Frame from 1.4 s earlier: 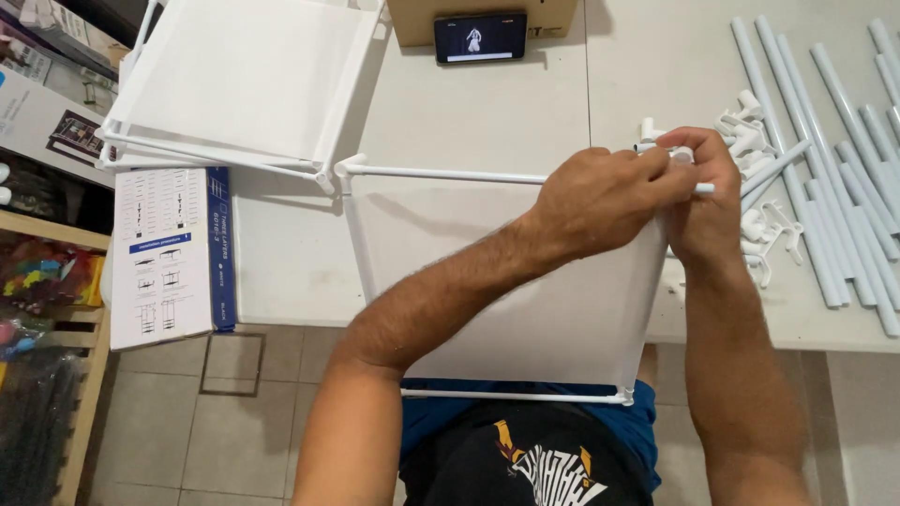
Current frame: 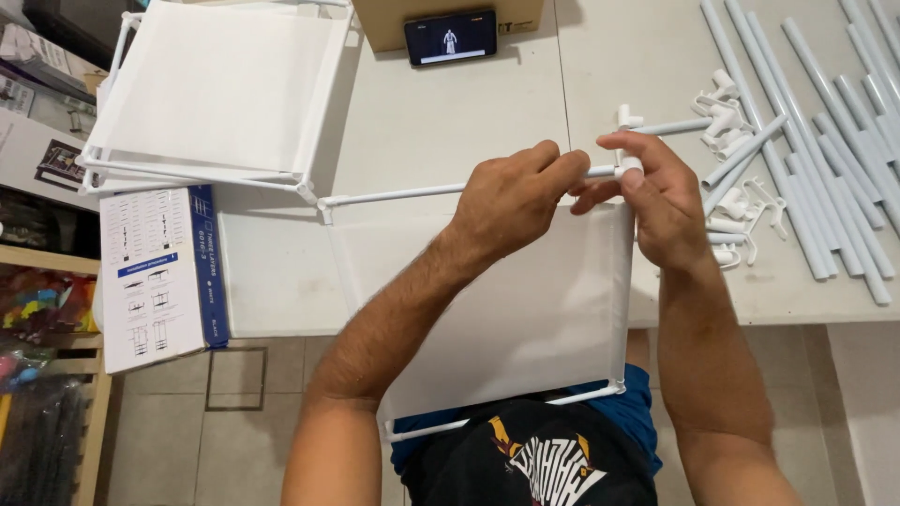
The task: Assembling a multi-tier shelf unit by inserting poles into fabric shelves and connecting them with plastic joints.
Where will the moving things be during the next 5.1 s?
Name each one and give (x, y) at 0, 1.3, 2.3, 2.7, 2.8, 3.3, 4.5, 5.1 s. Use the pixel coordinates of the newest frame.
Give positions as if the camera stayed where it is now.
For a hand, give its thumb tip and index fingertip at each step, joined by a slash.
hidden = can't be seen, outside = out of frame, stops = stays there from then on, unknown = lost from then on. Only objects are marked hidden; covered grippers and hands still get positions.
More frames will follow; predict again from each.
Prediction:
white fabric shelf with pole frame: (485, 302) (490, 318) (487, 322) (482, 321) (479, 324) (468, 323) (530, 277) (506, 166)
left hand: (562, 169)/(577, 172) (575, 200)/(591, 197) (559, 196)/(574, 206) (556, 194)/(589, 194) (555, 194)/(590, 191) (565, 201)/(593, 196) (391, 282)/(395, 307) (308, 239)/(319, 269)
right hand: (630, 171)/(606, 147) (656, 186)/(618, 188) (630, 198)/(607, 191) (594, 203)/(614, 190) (597, 199)/(617, 188) (601, 214)/(616, 196) (685, 128)/(665, 141) (699, 176)/(694, 181)

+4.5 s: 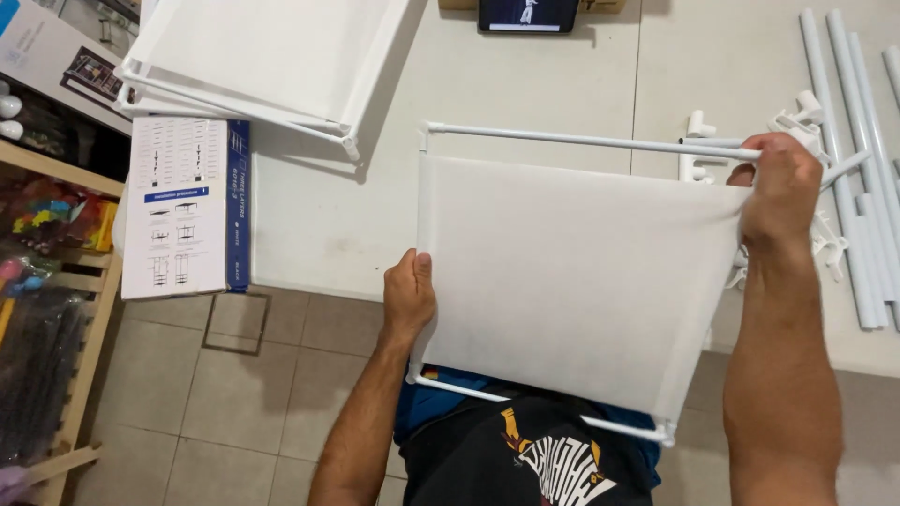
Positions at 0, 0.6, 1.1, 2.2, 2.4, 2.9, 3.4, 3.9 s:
white fabric shelf with pole frame: (570, 274) (584, 154) (580, 103) (551, 171) (553, 167) (552, 90) (541, 178) (533, 175)
left hand: (423, 255)/(421, 281) (359, 197)/(361, 230) (361, 157)/(367, 180) (371, 187)/(372, 210) (370, 184)/(374, 209) (392, 188)/(405, 203) (392, 239)/(400, 256) (383, 232)/(383, 216)
right hand: (769, 144)/(742, 155) (795, 199)/(778, 203) (809, 171)/(782, 145) (751, 202)/(728, 217) (754, 208)/(726, 209) (688, 204)/(659, 219) (648, 278)/(644, 285) (679, 281)/(665, 254)

